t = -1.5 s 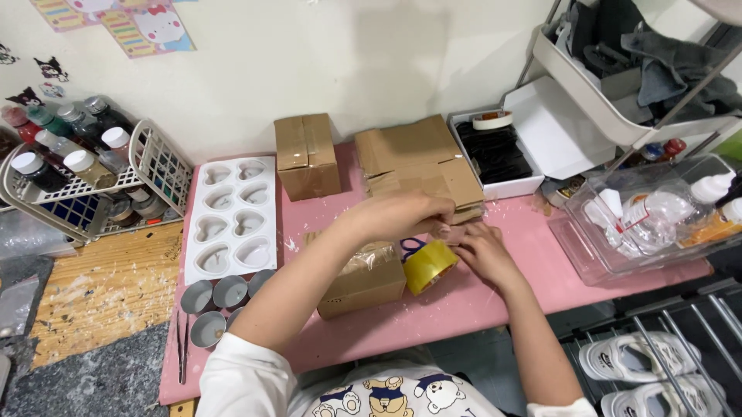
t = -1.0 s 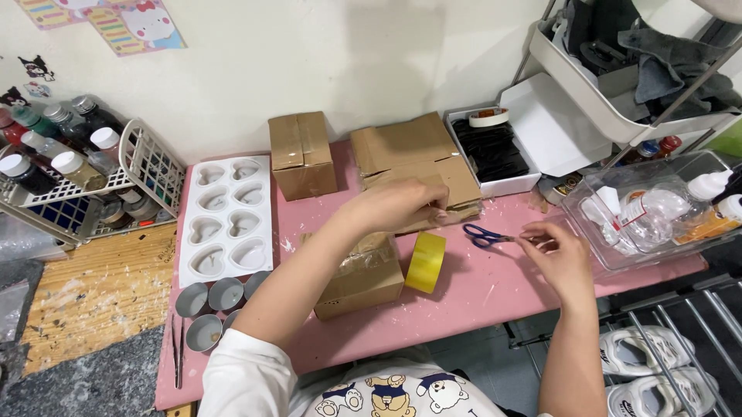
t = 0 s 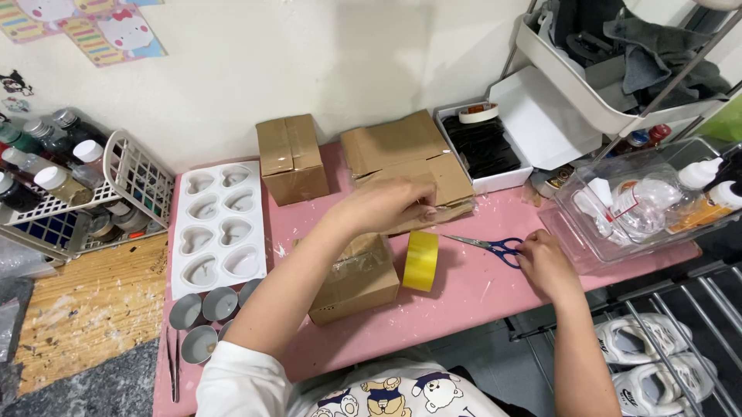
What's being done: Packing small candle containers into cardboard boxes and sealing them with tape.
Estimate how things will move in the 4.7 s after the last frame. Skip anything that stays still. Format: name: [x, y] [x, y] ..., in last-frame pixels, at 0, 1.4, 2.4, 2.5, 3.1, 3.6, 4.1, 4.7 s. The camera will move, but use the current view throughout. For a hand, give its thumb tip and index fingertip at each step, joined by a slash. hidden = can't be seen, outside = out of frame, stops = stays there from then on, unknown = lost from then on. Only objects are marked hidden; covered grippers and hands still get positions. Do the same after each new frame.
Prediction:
blue-handled scissors: [492, 247] [488, 236] [464, 236] stops
strip of clear tape: hidden [435, 197] [365, 277] [382, 290] [340, 355] [327, 355] [324, 350] [315, 310]
left hand: [429, 214]/[423, 206] [428, 176]/[419, 177] [348, 271]/[359, 270] [355, 290]/[362, 285] [312, 389]/[313, 370] [293, 382]/[309, 361] [289, 396]/[298, 365] [298, 316]/[292, 312]
right hand: [517, 259]/[515, 248] [507, 253]/[518, 254] [457, 253]/[421, 288] [428, 261]/[390, 303] [348, 332]/[331, 331] [348, 310]/[322, 311] [363, 338]/[353, 316] [335, 308]/[338, 300]

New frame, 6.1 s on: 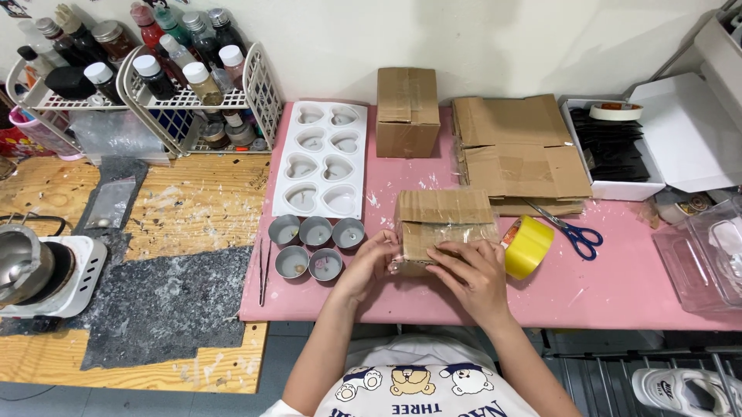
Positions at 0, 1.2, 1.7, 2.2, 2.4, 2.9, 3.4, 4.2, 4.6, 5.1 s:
wrinkled piece of clear tape: [464, 231] [464, 231] [464, 231] [464, 231] [464, 231] [464, 231] [464, 231] [464, 231] [464, 231] [466, 211]
left hand: [396, 248]/[394, 245] [399, 255]/[404, 252] [393, 252]/[395, 247] [394, 262]/[396, 249] [397, 267]/[396, 252] [409, 268]/[414, 256] [409, 270]/[414, 253] [407, 254]/[400, 231] [409, 257]/[398, 230] [438, 235]/[432, 190]
right hand: [431, 270]/[432, 250] [436, 273]/[433, 253] [435, 273]/[432, 254] [435, 273]/[431, 255] [434, 276]/[432, 255] [429, 271]/[433, 256] [434, 271]/[430, 255] [430, 264]/[425, 246] [433, 267]/[428, 247] [485, 228]/[482, 201]

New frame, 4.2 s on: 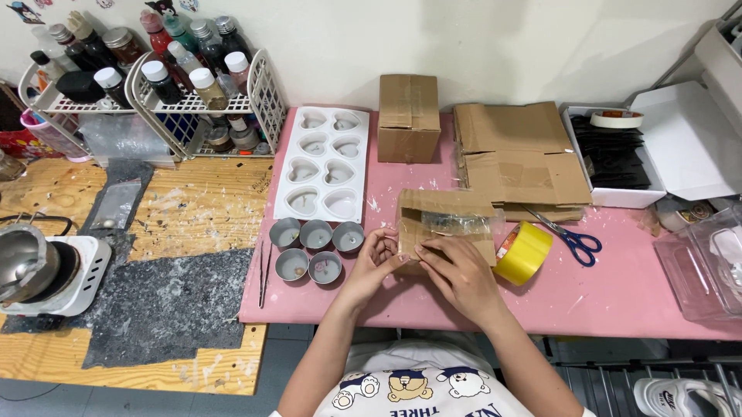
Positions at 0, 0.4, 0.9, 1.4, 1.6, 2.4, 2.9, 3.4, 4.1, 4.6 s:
wrinkled piece of clear tape: [460, 222] [460, 222] [453, 216] [456, 210] [457, 207] [461, 199] [489, 203] [572, 188] [490, 239] [487, 246]
left hand: [404, 257]/[397, 234] [405, 260]/[395, 233] [433, 238]/[427, 193] [438, 213]/[438, 207] [433, 215]/[434, 208] [428, 226]/[428, 214] [428, 227]/[429, 217] [427, 228]/[428, 217] [474, 232]/[479, 223] [464, 223]/[493, 239]
right hand: [425, 267]/[420, 249] [428, 271]/[422, 250] [480, 232]/[477, 205] [461, 218]/[460, 207] [462, 213]/[461, 209] [470, 189]/[466, 196] [519, 184]/[504, 184] [630, 183]/[618, 179] [519, 252]/[504, 247] [513, 257]/[524, 236]

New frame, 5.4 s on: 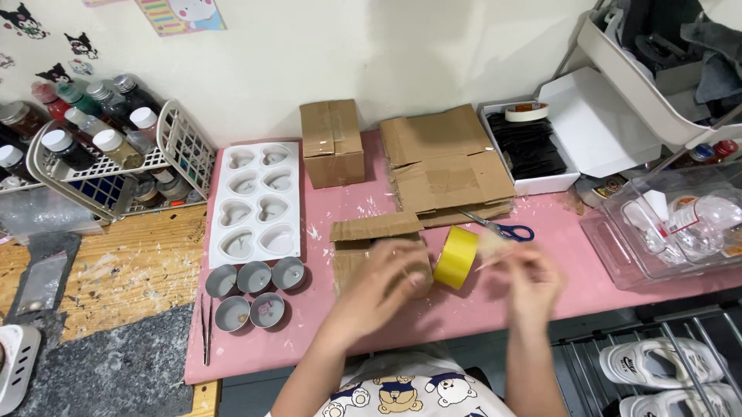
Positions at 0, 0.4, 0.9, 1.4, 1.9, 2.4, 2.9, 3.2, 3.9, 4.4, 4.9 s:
yellow packing tape roll: [456, 257] [456, 257] [456, 257] [456, 257] [452, 238] [472, 231] stops
wrinkled piece of clear tape: [493, 247] [537, 211] stops
left hand: [418, 281]/[426, 255] [364, 266]/[334, 218] [352, 261]/[351, 242] [344, 249]/[345, 235] [352, 266]/[354, 244] [343, 298]/[339, 288] [343, 297]/[336, 285] [342, 298]/[339, 287] [343, 298]/[345, 286] [351, 293]/[346, 282] [352, 293]/[335, 277]
right hand: [508, 253]/[513, 256] [544, 237]/[568, 210] [413, 265]/[410, 240] [423, 260]/[417, 242] [461, 254]/[467, 217] [371, 281]/[366, 253] [354, 303]/[355, 280] [359, 299]/[354, 280] [362, 294]/[357, 285] [357, 278]/[361, 236] [365, 268]/[360, 247]

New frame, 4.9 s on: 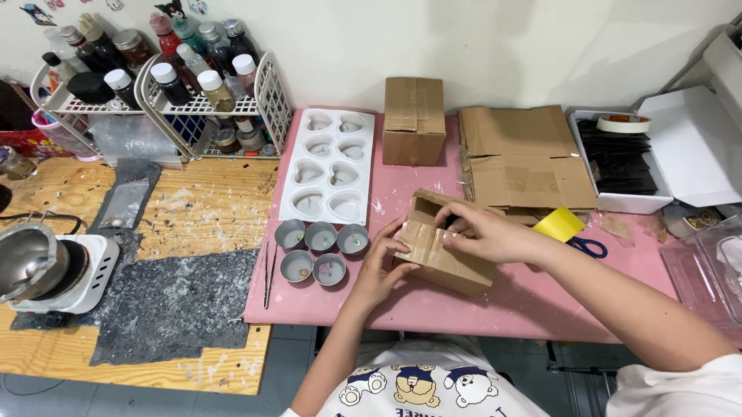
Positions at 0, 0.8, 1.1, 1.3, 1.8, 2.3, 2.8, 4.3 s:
yellow packing tape roll: [556, 227] [556, 227] [556, 227] [556, 227] [556, 227] [556, 227] [556, 227] [514, 249]
small cardboard box: [450, 243] [452, 242] [458, 242] [460, 240] [464, 238] [473, 239] [479, 241] [501, 220]
left hand: [417, 268]/[405, 250] [414, 257]/[413, 237] [420, 255]/[414, 222] [424, 262]/[424, 233] [430, 258]/[430, 231] [427, 261]/[428, 233] [424, 256]/[420, 221] [507, 228]/[523, 211]
right hand: [441, 246]/[438, 225] [427, 256]/[426, 229] [425, 255]/[433, 224] [431, 264]/[431, 226] [441, 266]/[436, 236] [445, 268]/[436, 237] [506, 249]/[502, 230] [536, 246]/[530, 231]

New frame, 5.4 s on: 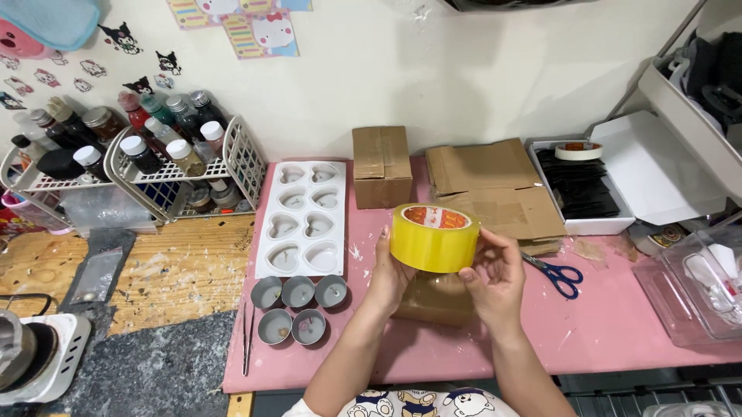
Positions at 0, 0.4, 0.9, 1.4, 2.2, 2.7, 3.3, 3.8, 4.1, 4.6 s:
yellow packing tape roll: [434, 237] [448, 246] [457, 280] [468, 296] [473, 294] [475, 292] [484, 301] [486, 302] [486, 305] [495, 299]
left hand: [381, 231]/[414, 221] [398, 230]/[445, 234] [429, 277]/[439, 243] [442, 291]/[449, 278] [447, 284]/[457, 279] [453, 280]/[448, 269] [461, 306]/[475, 276] [467, 296]/[473, 288] [476, 294]/[467, 279] [490, 293]/[482, 273]
right hand: [462, 266]/[480, 232] [463, 282]/[478, 226] [487, 307]/[480, 251] [503, 318]/[484, 261] [510, 316]/[493, 261] [507, 320]/[493, 262] [530, 323]/[503, 265] [535, 325]/[509, 266] [536, 325]/[505, 269] [559, 281]/[510, 257]

